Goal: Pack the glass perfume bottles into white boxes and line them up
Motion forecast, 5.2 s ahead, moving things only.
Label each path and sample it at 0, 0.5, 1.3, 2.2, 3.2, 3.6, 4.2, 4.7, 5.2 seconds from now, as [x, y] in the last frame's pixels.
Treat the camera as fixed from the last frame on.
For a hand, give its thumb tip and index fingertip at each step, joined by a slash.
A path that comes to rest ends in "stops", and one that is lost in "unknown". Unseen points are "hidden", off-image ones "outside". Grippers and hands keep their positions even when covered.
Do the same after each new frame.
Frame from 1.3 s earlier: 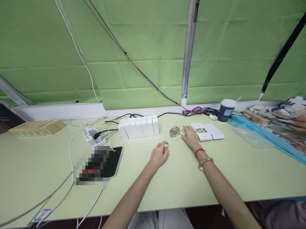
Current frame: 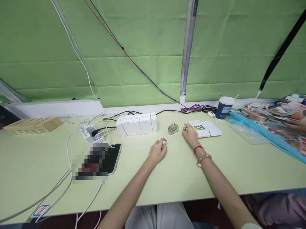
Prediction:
right hand: [184, 130]/[184, 125] [184, 131]/[186, 124] [174, 136]/[173, 133] [178, 132]/[174, 131] [181, 132]/[180, 129] [184, 132]/[185, 126] [186, 131]/[185, 125] [178, 131]/[179, 120] [177, 133]/[176, 123]

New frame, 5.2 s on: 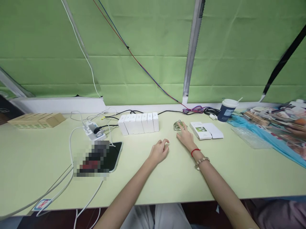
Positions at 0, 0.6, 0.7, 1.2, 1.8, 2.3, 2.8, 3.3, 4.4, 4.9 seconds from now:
small white box: [156, 122] [156, 122] [156, 122] [156, 122] [155, 123] [158, 123] [161, 124] [160, 124] [157, 133] [151, 136]
left hand: [166, 146]/[169, 143] [167, 148]/[169, 145] [168, 148]/[170, 145] [165, 144]/[165, 143] [156, 138]/[154, 132] [156, 140]/[156, 134] [159, 139]/[159, 134] [156, 137]/[156, 133] [160, 141]/[152, 130] [153, 139]/[152, 129]
right hand: [178, 134]/[178, 123] [169, 139]/[166, 135] [167, 141]/[163, 137] [156, 132]/[158, 121] [155, 130]/[157, 121] [157, 128]/[163, 122] [159, 127]/[168, 121] [157, 128]/[168, 120] [160, 137]/[161, 135] [155, 140]/[157, 145]

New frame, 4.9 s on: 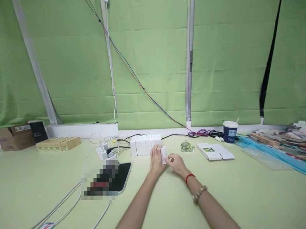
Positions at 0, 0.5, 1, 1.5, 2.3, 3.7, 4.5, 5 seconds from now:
right hand: [166, 158]/[168, 164] [169, 156]/[168, 156] [171, 152]/[168, 159] [174, 150]/[172, 146] [168, 155]/[168, 151] [170, 157]/[167, 153] [180, 147]/[178, 147] [184, 146]/[182, 144]

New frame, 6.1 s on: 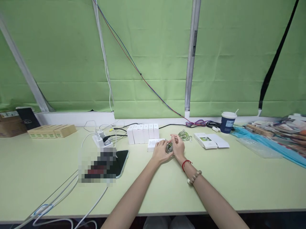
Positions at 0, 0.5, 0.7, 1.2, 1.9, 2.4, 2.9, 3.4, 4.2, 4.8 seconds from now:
small white box: [154, 145] [154, 145] [154, 145] [157, 146] [160, 143] [163, 143] stops
coiled green cable: [169, 147] [171, 147] [172, 148] [172, 150] [169, 154] [170, 151] [165, 147] stops
left hand: [173, 152]/[170, 143] [171, 146]/[168, 142] [164, 141]/[161, 149] [150, 141]/[147, 145] [155, 142]/[156, 147] [164, 141]/[164, 147] [167, 151]/[166, 147] [166, 148]/[165, 146] [167, 148]/[166, 147] [170, 148]/[167, 148]
right hand: [173, 136]/[171, 136] [176, 135]/[174, 139] [176, 135]/[176, 137] [175, 137]/[174, 139] [167, 141]/[168, 144] [167, 138]/[170, 140] [161, 141]/[165, 141] [164, 140]/[165, 143] [165, 139]/[165, 135] [168, 135]/[169, 133]

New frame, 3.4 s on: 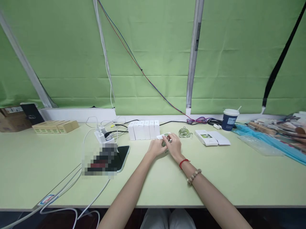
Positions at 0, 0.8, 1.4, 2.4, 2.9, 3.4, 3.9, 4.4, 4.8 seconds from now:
coiled green cable: [166, 142] [166, 144] [166, 144] [168, 145] [168, 146] [168, 146] [170, 147] [170, 147] [172, 149]
left hand: [166, 145]/[166, 143] [168, 144]/[166, 143] [170, 144]/[167, 145] [170, 144]/[165, 148] [170, 144]/[165, 148] [170, 144]/[165, 149] [172, 145]/[167, 149] [172, 145]/[167, 148] [175, 147]/[170, 149]
right hand: [164, 137]/[166, 139] [165, 135]/[166, 132] [168, 132]/[170, 130] [190, 135]/[192, 135] [192, 134]/[193, 135] [192, 134]/[194, 135] [191, 139]/[193, 135] [194, 141]/[193, 139] [193, 141]/[192, 140]

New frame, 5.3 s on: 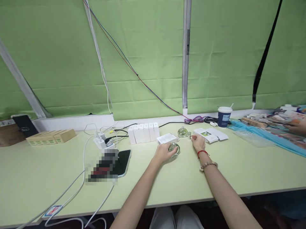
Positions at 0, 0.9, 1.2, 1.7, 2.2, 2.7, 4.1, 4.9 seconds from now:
coiled green cable: [174, 149] [175, 149] [175, 149] [175, 149] [175, 149] [176, 149] [182, 136] [184, 133]
left hand: [176, 147]/[172, 149] [177, 147]/[173, 150] [177, 147]/[173, 149] [177, 147]/[173, 149] [177, 147]/[173, 150] [177, 147]/[174, 149] [172, 145]/[173, 145] [170, 144]/[172, 144]
right hand: [193, 139]/[191, 137] [192, 140]/[190, 138] [191, 139]/[190, 138] [190, 137]/[191, 139] [193, 139]/[192, 138] [189, 139]/[186, 138] [182, 132]/[182, 132] [181, 136]/[186, 130]

